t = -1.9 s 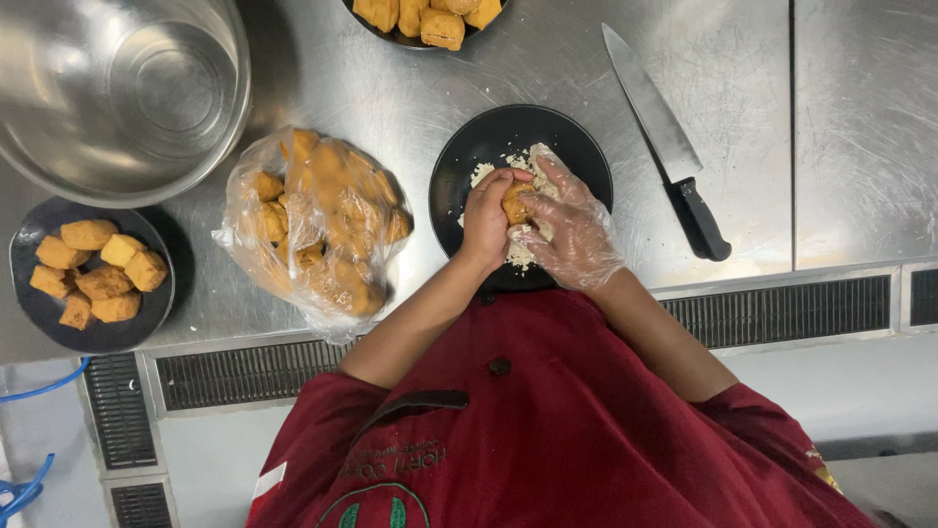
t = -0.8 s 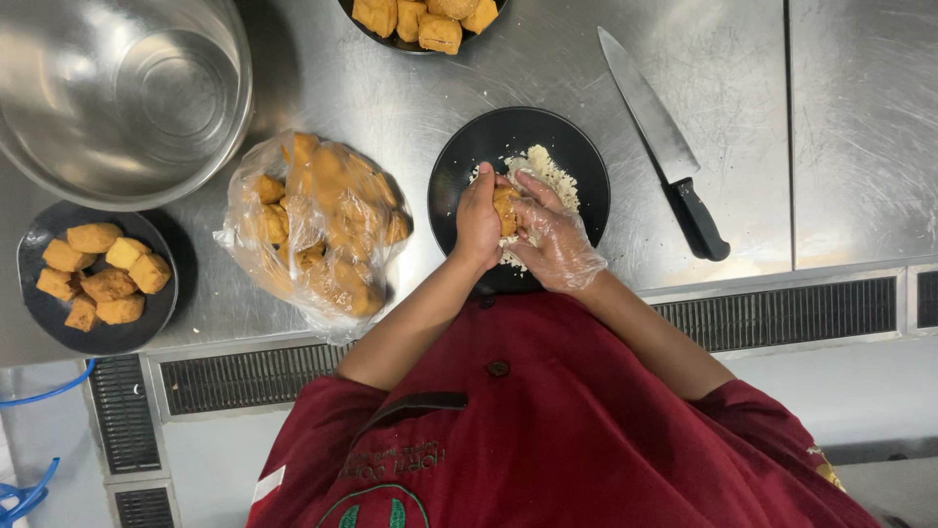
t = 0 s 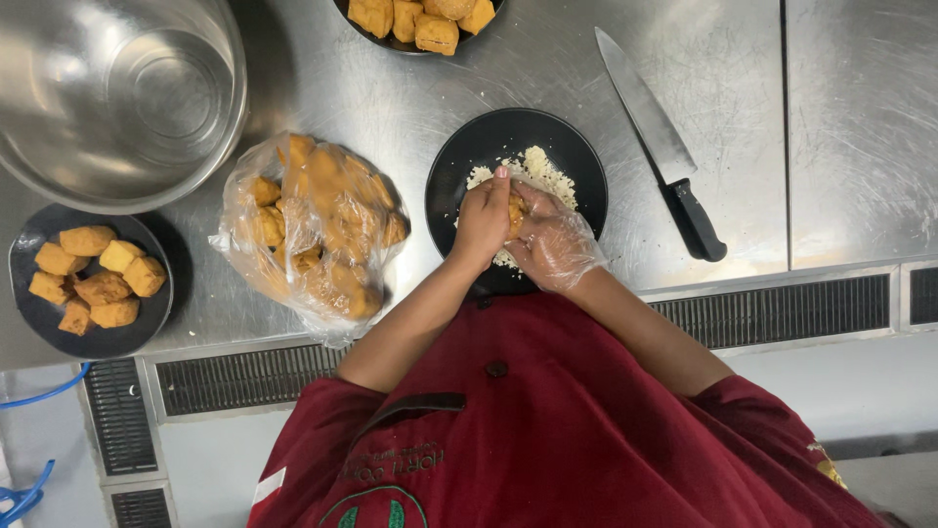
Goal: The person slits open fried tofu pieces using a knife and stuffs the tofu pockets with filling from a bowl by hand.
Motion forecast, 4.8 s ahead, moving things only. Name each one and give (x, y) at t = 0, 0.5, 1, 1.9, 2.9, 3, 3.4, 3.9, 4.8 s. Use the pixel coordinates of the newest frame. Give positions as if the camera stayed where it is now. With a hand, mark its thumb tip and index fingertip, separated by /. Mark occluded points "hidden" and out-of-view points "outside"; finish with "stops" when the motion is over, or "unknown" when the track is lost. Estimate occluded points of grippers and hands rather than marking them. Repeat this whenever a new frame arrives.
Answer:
golden fried tofu piece: (514, 214) (517, 206) (552, 179) (541, 183) (524, 182) (518, 183) (523, 199) (527, 214) (526, 185)
left hand: (502, 168)/(522, 200) (498, 159)/(526, 190) (499, 160)/(515, 167) (531, 208)/(533, 171) (500, 182)/(513, 147) (494, 187)/(508, 148) (508, 207)/(526, 168) (520, 232)/(540, 185) (524, 184)/(536, 182)
right hand: (509, 244)/(499, 217) (512, 238)/(501, 210) (578, 158)/(545, 162) (572, 179)/(551, 171) (532, 210)/(550, 166) (533, 220)/(549, 182) (534, 220)/(527, 199) (542, 233)/(550, 212) (539, 198)/(547, 166)

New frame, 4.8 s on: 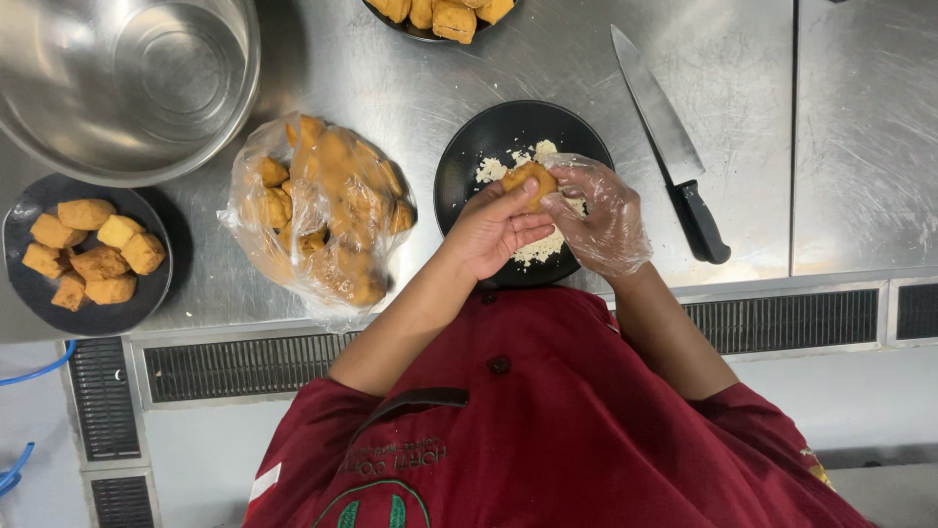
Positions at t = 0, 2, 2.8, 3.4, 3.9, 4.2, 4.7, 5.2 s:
chef's knife with black handle: (674, 155) (674, 155) (674, 155) (731, 130) (610, 230) (604, 230) (591, 229) (587, 229)
golden fried tofu piece: (529, 185) outside stops
browned fried tofu piece: (100, 264) outside (71, 319) stops
golden fried tofu piece: (111, 287) (111, 287) (110, 257) (256, 176) (496, 122) (512, 110) (500, 112) (492, 115)
left hand: (528, 183)/(539, 182) (141, 238)/(115, 208) (150, 266)/(71, 255) (255, 178)/(257, 128) (460, 58)/(505, 94) (466, 43)/(509, 85) (450, 45)/(502, 86) (447, 49)/(498, 91)
right hand: (542, 197)/(552, 166) (738, 95)/(765, 78) (657, 125)/(704, 103) (724, 190)/(744, 184) (675, 318)/(680, 275) (659, 335)/(667, 293) (647, 336)/(652, 292) (649, 335)/(652, 293)

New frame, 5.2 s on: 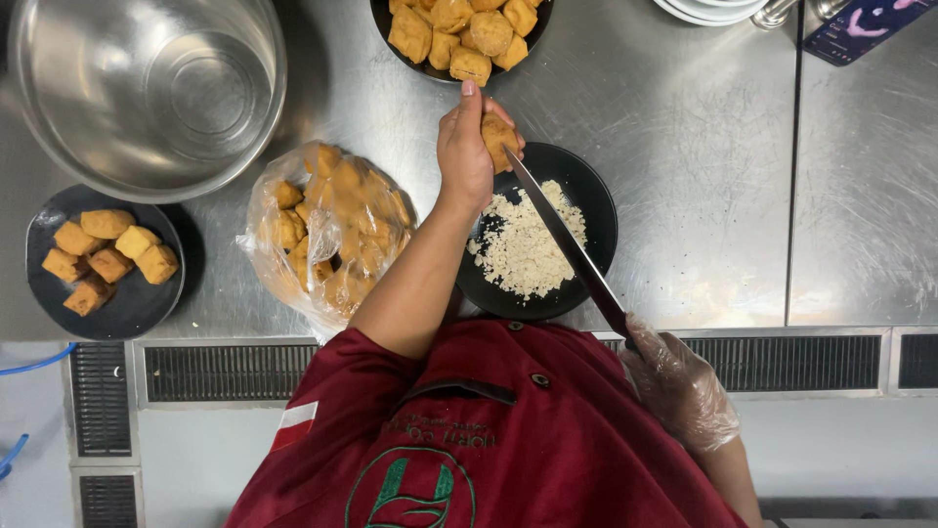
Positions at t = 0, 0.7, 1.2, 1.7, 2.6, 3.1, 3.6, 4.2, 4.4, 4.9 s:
chef's knife with black handle: (576, 254) (579, 262) (640, 252) (580, 252) (578, 255) (579, 264) (573, 262) (663, 251) (691, 191) (685, 185)
golden fried tofu piece: (498, 141) (501, 142) (482, 125) (487, 140) (488, 140) (505, 147) (507, 162) (492, 140) (509, 161) (548, 186)
left hand: (464, 81)/(505, 123) (474, 83)/(507, 128) (483, 122)/(484, 101) (471, 128)/(496, 96) (465, 86)/(489, 114) (498, 97)/(511, 127) (501, 113)/(507, 140) (465, 101)/(490, 118) (499, 125)/(517, 136) (528, 136)/(550, 167)
right hand: (627, 357)/(632, 317) (637, 368)/(640, 321) (673, 348)/(690, 305) (631, 352)/(638, 307) (633, 353)/(634, 310) (624, 350)/(627, 307) (628, 352)/(629, 305) (693, 329)/(697, 295) (690, 261)/(693, 234) (578, 234)/(593, 198)

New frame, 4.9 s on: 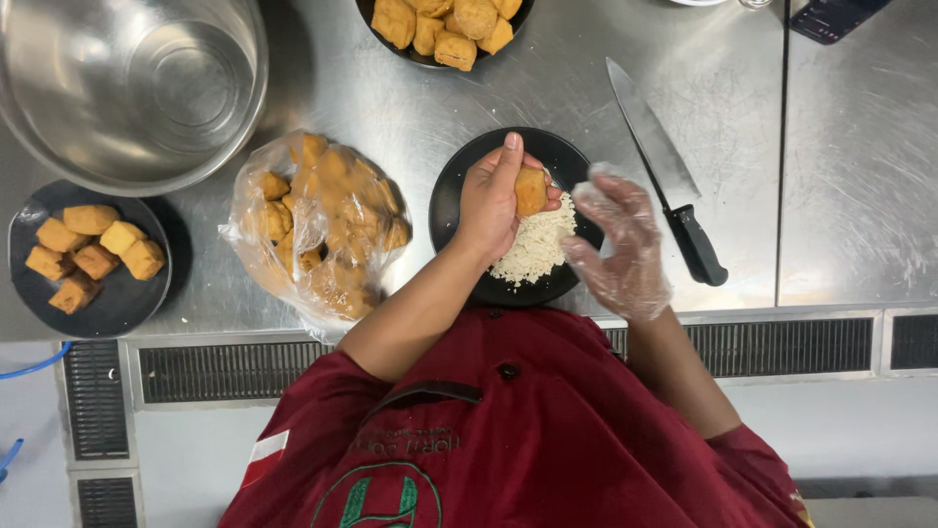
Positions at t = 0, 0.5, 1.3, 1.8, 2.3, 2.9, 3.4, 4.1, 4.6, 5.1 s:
golden fried tofu piece: (529, 191) (546, 192) (535, 187) (533, 185) (539, 191) (555, 203) (568, 192) (559, 201) (556, 197) (583, 199)
left hand: (508, 139)/(534, 170) (543, 157)/(553, 178) (560, 169)/(547, 180) (554, 166)/(545, 180) (555, 167)/(547, 182) (551, 157)/(570, 178) (568, 183)/(583, 168) (568, 192)/(583, 172) (568, 191)/(575, 156) (560, 206)/(577, 166)
right hand: (562, 238)/(576, 202) (529, 239)/(550, 188) (539, 234)/(552, 182) (539, 232)/(550, 184) (527, 238)/(530, 199) (538, 231)/(547, 206) (554, 219)/(583, 188) (542, 229)/(555, 195) (543, 223)/(555, 193) (561, 215)/(570, 184)

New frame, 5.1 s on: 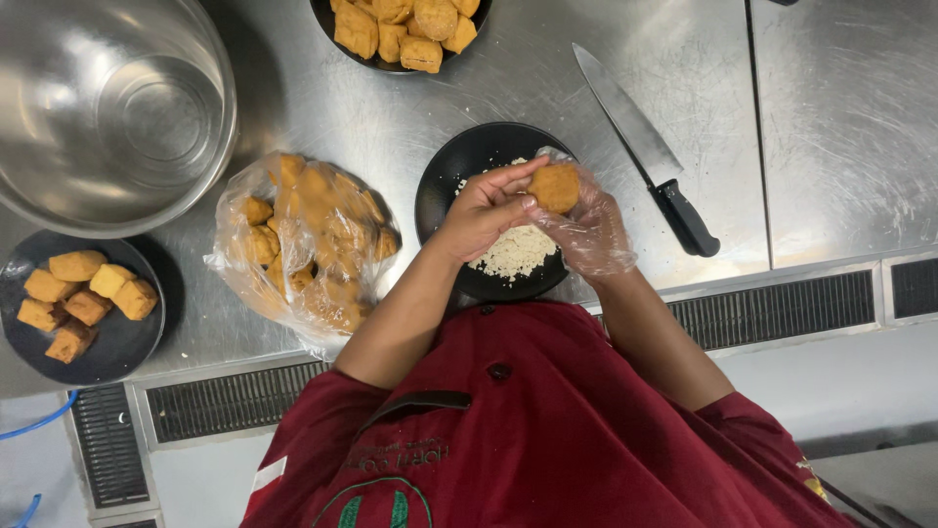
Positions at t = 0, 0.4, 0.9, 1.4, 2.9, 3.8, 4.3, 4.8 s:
golden fried tofu piece: (554, 188) (552, 184) (551, 193) (540, 188) (538, 195) (519, 214) (520, 221) (511, 212)
left hand: (532, 197)/(545, 155) (526, 190)/(533, 164) (527, 195)/(532, 175) (539, 198)/(530, 181) (534, 207)/(532, 179) (529, 175)/(520, 202) (531, 181)/(516, 204) (519, 170)/(503, 195)
right hand: (533, 207)/(538, 175) (531, 211)/(548, 166) (531, 217)/(544, 177) (527, 223)/(529, 187) (529, 230)/(534, 197) (510, 242)/(511, 218) (507, 243)/(503, 213) (510, 235)/(508, 218)

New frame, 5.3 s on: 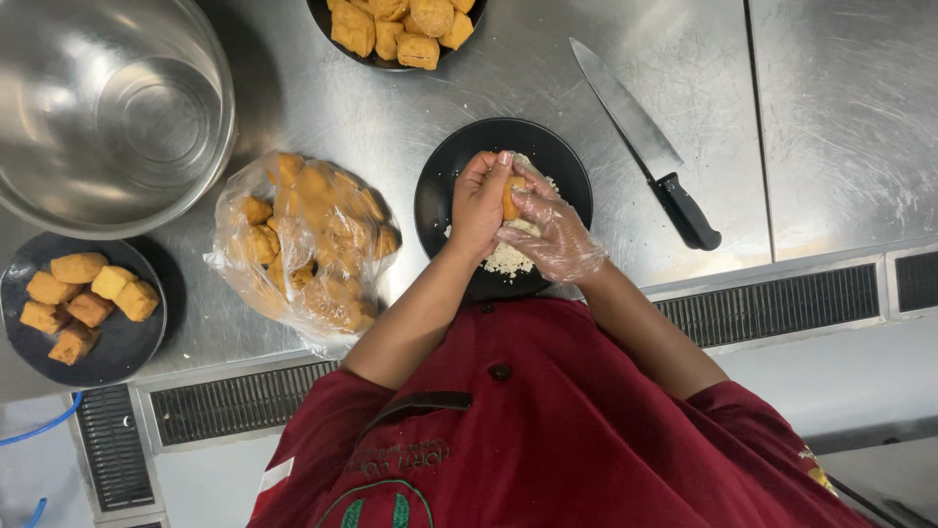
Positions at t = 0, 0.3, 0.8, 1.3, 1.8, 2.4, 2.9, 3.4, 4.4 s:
left hand: (505, 159)/(511, 174) (511, 161)/(512, 176) (505, 157)/(523, 186) (494, 153)/(513, 181) (506, 158)/(522, 186) (505, 163)/(522, 186) (506, 162)/(519, 187) (505, 162)/(517, 186) (509, 167)/(520, 195)
right hand: (504, 238)/(511, 193) (508, 228)/(519, 203) (510, 238)/(522, 203) (507, 232)/(510, 201) (508, 236)/(516, 206) (513, 230)/(513, 213) (512, 224)/(528, 211) (510, 234)/(509, 203) (502, 253)/(510, 226)

